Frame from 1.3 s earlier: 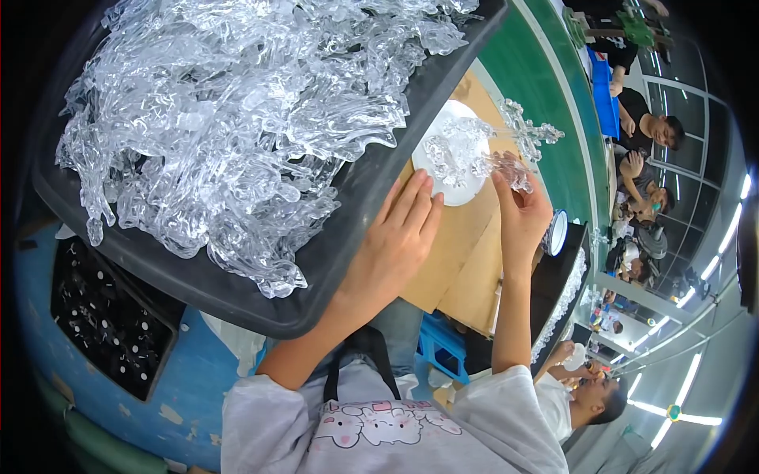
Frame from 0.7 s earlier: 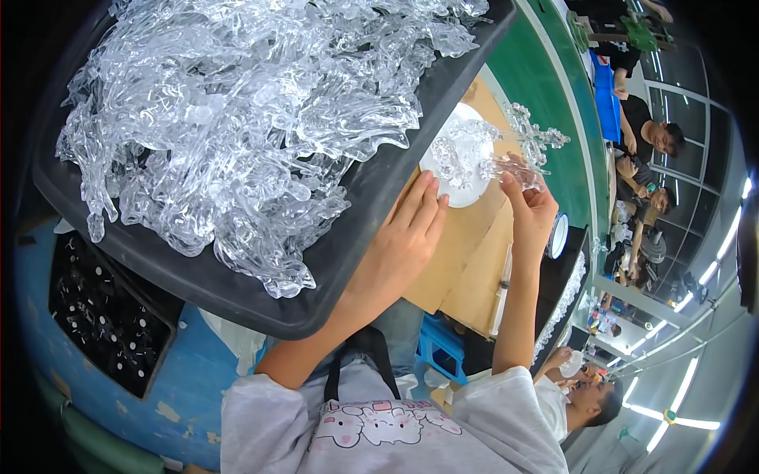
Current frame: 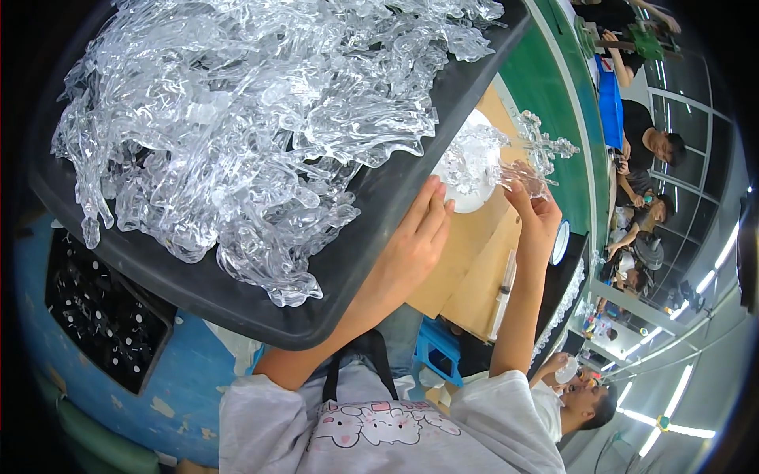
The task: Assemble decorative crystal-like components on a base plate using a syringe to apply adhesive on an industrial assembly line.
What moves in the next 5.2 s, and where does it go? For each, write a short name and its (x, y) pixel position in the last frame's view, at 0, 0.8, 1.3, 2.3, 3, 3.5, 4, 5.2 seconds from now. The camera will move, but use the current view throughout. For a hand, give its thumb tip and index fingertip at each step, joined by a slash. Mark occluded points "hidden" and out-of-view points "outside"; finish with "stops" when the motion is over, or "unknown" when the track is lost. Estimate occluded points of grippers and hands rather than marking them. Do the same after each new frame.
small clear crystal piece: hidden hidden hidden hidden hidden hidden (565, 315) (460, 203)
right hand: (514, 181)/(518, 164) (502, 187)/(512, 170) (508, 182)/(509, 174) (506, 182)/(512, 170) (572, 285)/(578, 276) (527, 316)/(532, 310) (567, 319)/(569, 311) (487, 233)/(496, 220)

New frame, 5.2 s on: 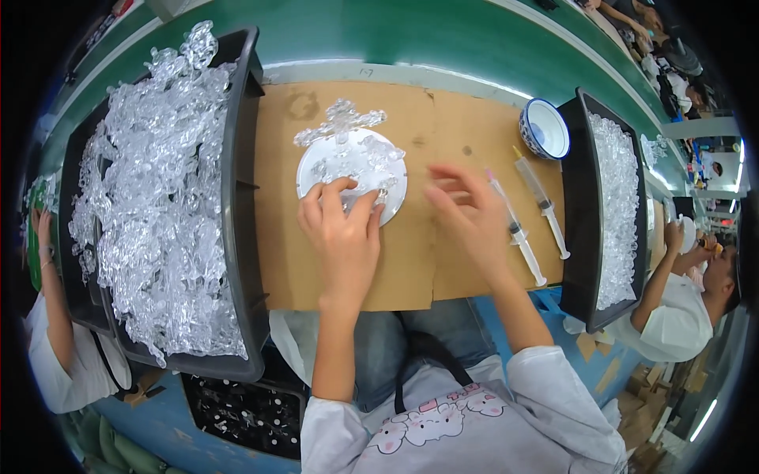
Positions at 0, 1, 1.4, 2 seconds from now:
syringe with pink needle: (517, 232) (450, 251) stops
right hand: (426, 198)/(431, 177) (490, 278)/(481, 267) stops

